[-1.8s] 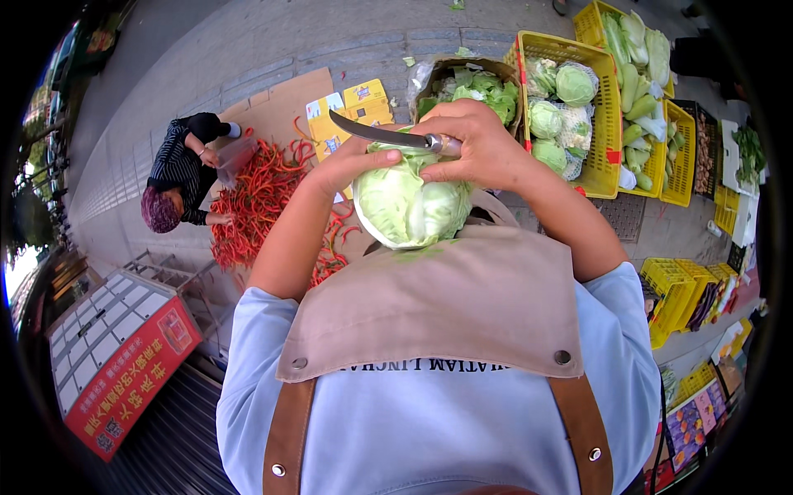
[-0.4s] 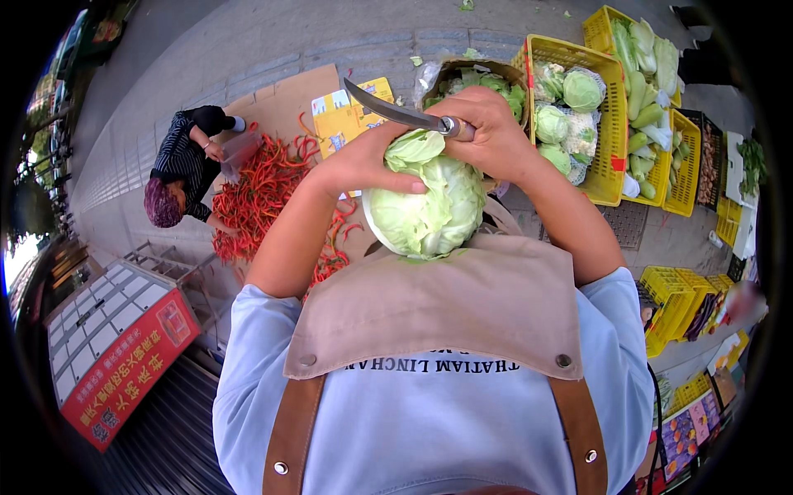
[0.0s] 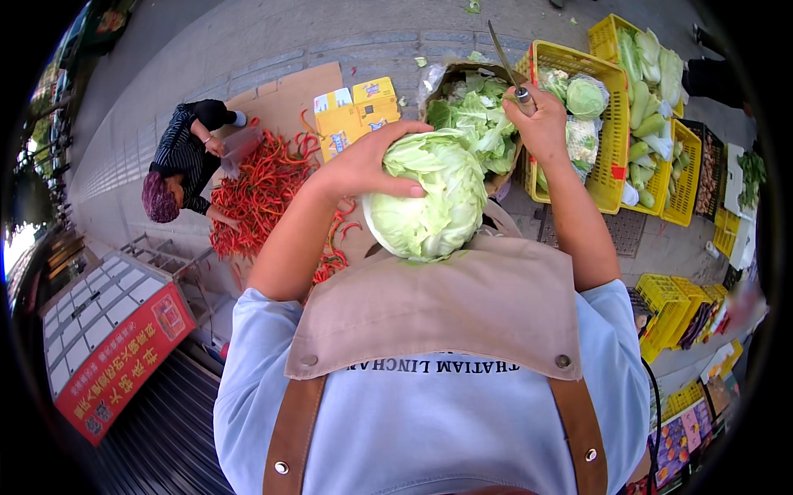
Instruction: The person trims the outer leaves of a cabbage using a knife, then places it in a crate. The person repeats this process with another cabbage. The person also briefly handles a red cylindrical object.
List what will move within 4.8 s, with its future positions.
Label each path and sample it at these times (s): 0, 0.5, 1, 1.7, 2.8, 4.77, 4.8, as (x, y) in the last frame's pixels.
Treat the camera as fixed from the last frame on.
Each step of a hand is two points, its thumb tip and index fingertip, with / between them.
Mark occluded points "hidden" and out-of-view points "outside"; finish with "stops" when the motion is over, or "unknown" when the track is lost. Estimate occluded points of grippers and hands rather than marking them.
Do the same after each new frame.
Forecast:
curved knife: (512, 74) (505, 109) (518, 131) (455, 147) (487, 147) (503, 151) (505, 145)
pale green cabbage: (424, 198) (430, 191) (425, 189) (418, 189) (422, 183) (584, 127) (584, 127)
torn pale cabbage leaf: hidden (488, 126) (482, 151) hidden hidden hidden hidden
bunch of loose cabbage leaves: hidden hidden hidden hidden (489, 126) (467, 133) (469, 134)
left hand: (419, 194)/(429, 132) (417, 196)/(433, 125) (407, 186)/(421, 122) (404, 184)/(414, 123) (406, 139)/(417, 136) (455, 125)/(453, 144) (458, 120)/(459, 139)
right hand: (504, 101)/(511, 94) (490, 153)/(489, 116) (504, 143)/(514, 142) (476, 164)/(474, 144) (475, 171)/(470, 169) (496, 149)/(503, 144) (496, 145)/(504, 141)

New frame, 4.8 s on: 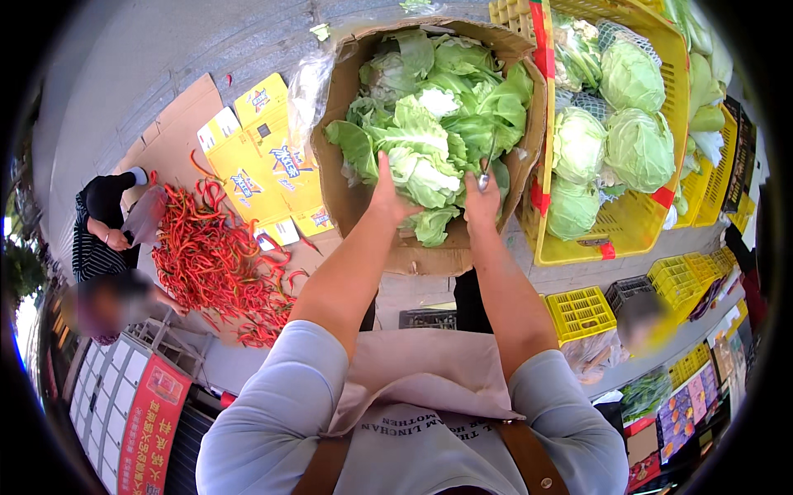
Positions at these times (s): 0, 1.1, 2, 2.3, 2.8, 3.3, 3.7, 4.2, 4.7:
curved knife: (486, 171) hidden (537, 251) (591, 296) (507, 428) outside outside outside (392, 474)
green cabbage with thick stem: hidden (456, 143) (447, 245) (475, 324) (355, 449) (334, 440) (316, 471) outside (335, 452)
bunch of loose cabbage leaves: (419, 161) (390, 105) (373, 142) (374, 238) (403, 380) hidden hidden hidden hidden
left hand: (391, 145)/(404, 164) (397, 141)/(391, 137) (329, 178)/(384, 161) (201, 244)/(367, 205) (330, 406)/(379, 378) (308, 423)/(312, 367) (255, 470)/(278, 439) outside (294, 440)/(323, 434)
right hand: (470, 173)/(483, 160) (480, 124)/(486, 120) (516, 249)/(503, 226) (550, 304)/(516, 278) (485, 434)/(461, 423) outside outside outside (416, 487)/(432, 467)

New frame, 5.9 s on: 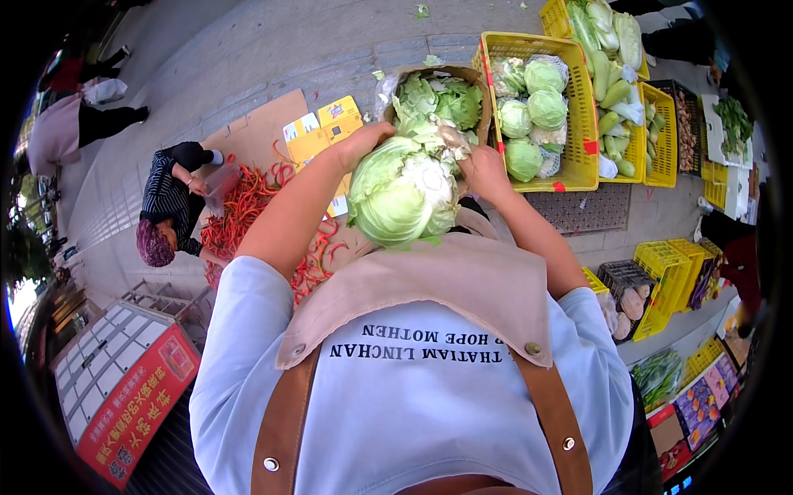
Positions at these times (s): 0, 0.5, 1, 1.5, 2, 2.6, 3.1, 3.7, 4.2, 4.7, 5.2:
curved knife: (456, 148) (432, 130) (458, 115) (440, 66) (484, 116) (452, 122) (456, 168) (451, 172) (445, 196) (452, 181) (433, 163)
green cabbage with thick stem: (403, 191) (413, 195) (425, 190) hidden hidden (404, 178) (393, 189) (382, 191) stops
large dark green cabbage leaf: hidden hidden (415, 147) (403, 116) (437, 105) (415, 150) stops
left hand: (394, 130)/(403, 141) (377, 114)/(393, 121) (371, 190)/(402, 179) unknown
right hand: (455, 154)/(466, 156) (447, 143)/(433, 151) (459, 146)/(453, 142) (432, 103)/(445, 101) (467, 125)/(479, 129) (446, 136)/(442, 138) (441, 181)/(446, 173) (464, 197)/(478, 183) (459, 210)/(471, 191) (462, 201)/(470, 174) (426, 176)/(428, 158)

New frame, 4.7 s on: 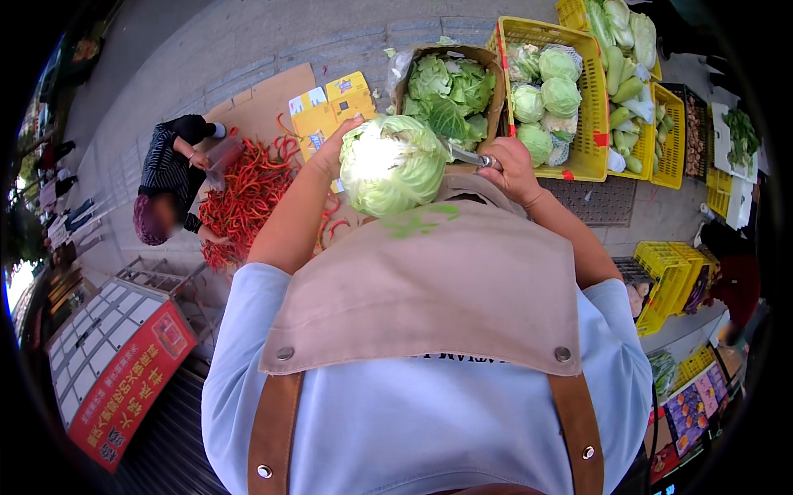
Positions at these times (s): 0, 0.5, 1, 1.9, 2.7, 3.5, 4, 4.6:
curved knife: (468, 156) (452, 134) (460, 117) (505, 150) (409, 89) (411, 92) (460, 76) (431, 125)
green cabbage with thick stem: (393, 166) (395, 166) (399, 166) (402, 166) (421, 155) (421, 158) (411, 156) (416, 143)
left hand: (360, 117)/(382, 126) (368, 115)/(390, 118) (375, 111)/(397, 115) (384, 114)/(404, 115) (404, 92)/(421, 106) (408, 101)/(422, 110) (396, 102)/(412, 109) (405, 88)/(423, 102)
right hand: (478, 177)/(487, 151) (444, 147)/(447, 129) (472, 136)/(470, 141) (508, 188)/(509, 188) (448, 118)/(436, 84) (431, 126)/(431, 103) (473, 108)/(467, 87) (459, 136)/(454, 124)

